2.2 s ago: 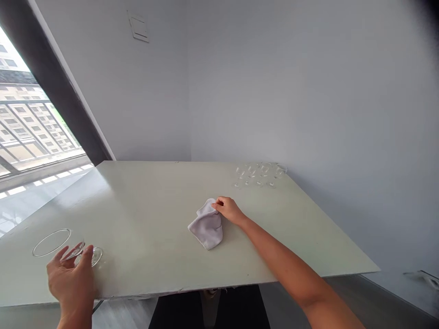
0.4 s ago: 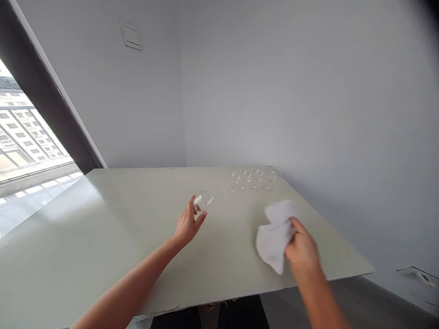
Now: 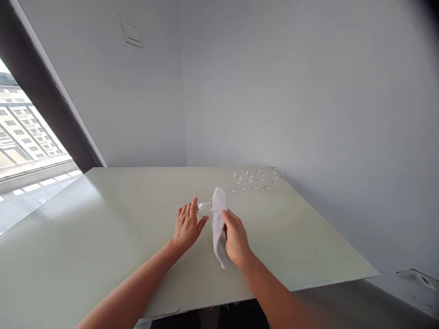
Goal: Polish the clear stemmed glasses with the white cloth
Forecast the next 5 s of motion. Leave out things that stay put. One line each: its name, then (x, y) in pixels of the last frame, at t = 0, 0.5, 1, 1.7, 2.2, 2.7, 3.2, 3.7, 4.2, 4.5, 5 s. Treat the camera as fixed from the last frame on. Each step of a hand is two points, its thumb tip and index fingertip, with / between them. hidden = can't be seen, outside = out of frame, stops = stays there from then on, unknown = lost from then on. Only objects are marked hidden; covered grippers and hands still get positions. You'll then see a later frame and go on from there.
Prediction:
white cloth: (219, 224) (215, 226) (220, 234) (226, 238) (225, 236) (223, 238) (224, 239) (225, 239) (212, 229) (221, 217) (222, 205)
clear stemmed glass: (203, 208) (210, 219) (213, 225) (222, 225) (223, 228) (216, 234) (218, 232) (216, 248) (213, 242) (220, 233) (213, 222)
left hand: (206, 217)/(198, 198) (211, 225)/(209, 206) (208, 228)/(211, 214) (215, 228)/(218, 216) (213, 234)/(215, 226) (209, 236)/(210, 232) (209, 236)/(209, 231) (205, 244)/(204, 258) (202, 243)/(197, 251) (209, 236)/(209, 239) (203, 214)/(213, 221)
right hand: (224, 211)/(218, 216) (215, 232)/(210, 227) (223, 241)/(214, 231) (229, 226)/(226, 229) (226, 236)/(225, 238) (224, 245)/(227, 247) (225, 240)/(225, 243) (235, 247)/(230, 253) (219, 241)/(207, 239) (227, 209)/(222, 215) (213, 226)/(206, 212)

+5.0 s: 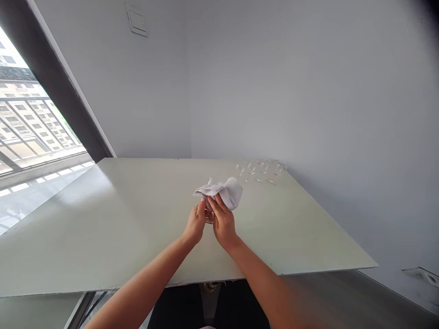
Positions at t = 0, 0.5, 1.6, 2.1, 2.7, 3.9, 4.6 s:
white cloth: (223, 192) (215, 208) (218, 214) (220, 215) (219, 225) (240, 195) (207, 219)
clear stemmed glass: (211, 200) (217, 194) (208, 200) (209, 195) (223, 172) (227, 173) (227, 173)
left hand: (205, 199)/(215, 208) (210, 198)/(213, 193) (208, 191)/(213, 198) (212, 198)/(203, 186) (229, 176)/(220, 165) (196, 178)/(189, 172) (183, 199)/(178, 193)
right hand: (214, 211)/(207, 198) (217, 203)/(210, 200) (221, 229)/(212, 228) (223, 206)/(223, 206) (222, 214)/(218, 211) (248, 207)/(244, 210) (204, 244)/(199, 220)

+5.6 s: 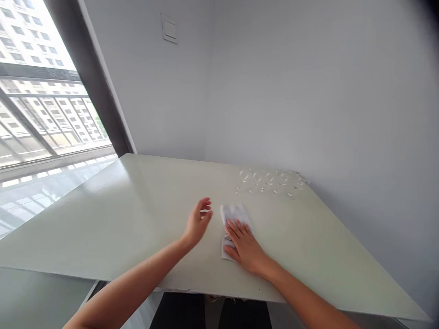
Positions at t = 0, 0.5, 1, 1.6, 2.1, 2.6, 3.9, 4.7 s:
white cloth: (235, 227) (208, 197) (174, 169) (70, 212) (182, 226) (230, 232) (311, 240) (311, 240)
clear stemmed glass: (243, 181) (243, 181) (243, 181) (243, 181) (243, 181) (243, 181) (168, 171) (161, 167)
left hand: (210, 212)/(209, 202) (218, 197)/(209, 189) (187, 177)/(181, 171) (98, 211)/(81, 210) (197, 239)/(190, 219) (217, 216)/(216, 201) (173, 173)/(172, 172) (220, 186)/(219, 180)
right hand: (229, 247)/(225, 226) (234, 208)/(229, 208) (245, 216)/(241, 218) (243, 218)/(239, 219) (244, 218)/(240, 219) (219, 233)/(217, 214) (266, 212)/(259, 212) (268, 209)/(262, 215)

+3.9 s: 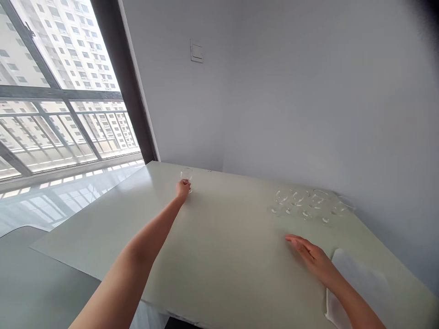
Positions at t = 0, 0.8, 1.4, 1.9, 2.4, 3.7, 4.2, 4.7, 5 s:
clear stemmed glass: (281, 201) (281, 201) (256, 196) (175, 187) stops
clear stemmed glass: (295, 202) (295, 202) (295, 202) (295, 202) (295, 202) (176, 203) (166, 196) stops
clear stemmed glass: (313, 205) (313, 205) (313, 205) (313, 205) (313, 205) (313, 205) (313, 205) (308, 206) (233, 217)
left hand: (191, 182)/(190, 182) (239, 201)/(237, 194) (257, 203)/(257, 200) (181, 192)/(179, 191) (175, 193)/(171, 187) (183, 206)/(182, 206) (173, 202)/(171, 200) (168, 208)/(165, 206) (229, 235)/(229, 222)
right hand: (294, 242)/(285, 239) (297, 237)/(288, 242) (294, 240)/(288, 243) (292, 241)/(287, 245) (295, 230)/(291, 227) (250, 226)/(244, 224) (303, 222)/(303, 220) (295, 208)/(298, 210) (235, 233)/(233, 234)

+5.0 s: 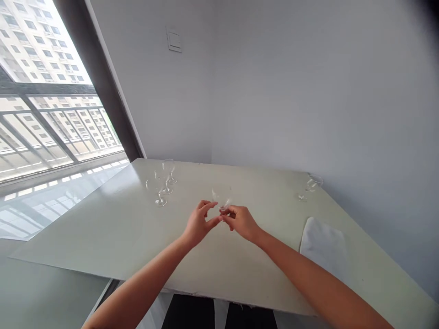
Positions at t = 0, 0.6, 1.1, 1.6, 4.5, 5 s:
white cloth: (324, 249) (324, 249) (324, 249) (324, 249) (217, 178) (292, 180)
clear stemmed glass: (222, 201) (149, 209) (146, 205) stops
clear stemmed glass: (310, 186) (310, 186) (310, 186) (290, 185) (132, 226) (132, 226)
left hand: (218, 217)/(218, 206) (155, 214)/(154, 211) (152, 211)/(150, 206) (161, 221)/(152, 214) unknown
right hand: (224, 214)/(222, 216) (278, 201)/(276, 202) (312, 198)/(319, 193) (283, 189)/(285, 186) (212, 183)/(210, 178) (287, 180)/(287, 177)

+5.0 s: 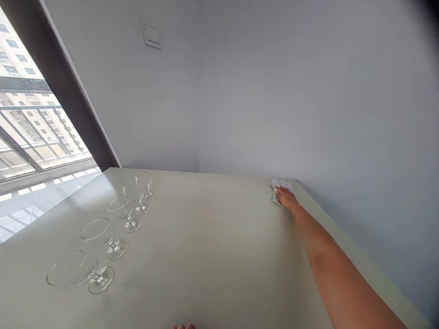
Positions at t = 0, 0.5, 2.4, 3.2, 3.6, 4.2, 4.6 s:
white cloth: (282, 192) (278, 207) (235, 227) (232, 225) (252, 230) (260, 217) (212, 243)
clear stemmed glass: (145, 186) (145, 186) (145, 186) (160, 187) (204, 213) (202, 223) (204, 227)
right hand: (278, 191)/(276, 187) (273, 208)/(273, 201) (227, 235)/(228, 219) (230, 231)/(227, 225) (261, 221)/(246, 214) (269, 216)/(269, 211) (210, 251)/(205, 237)

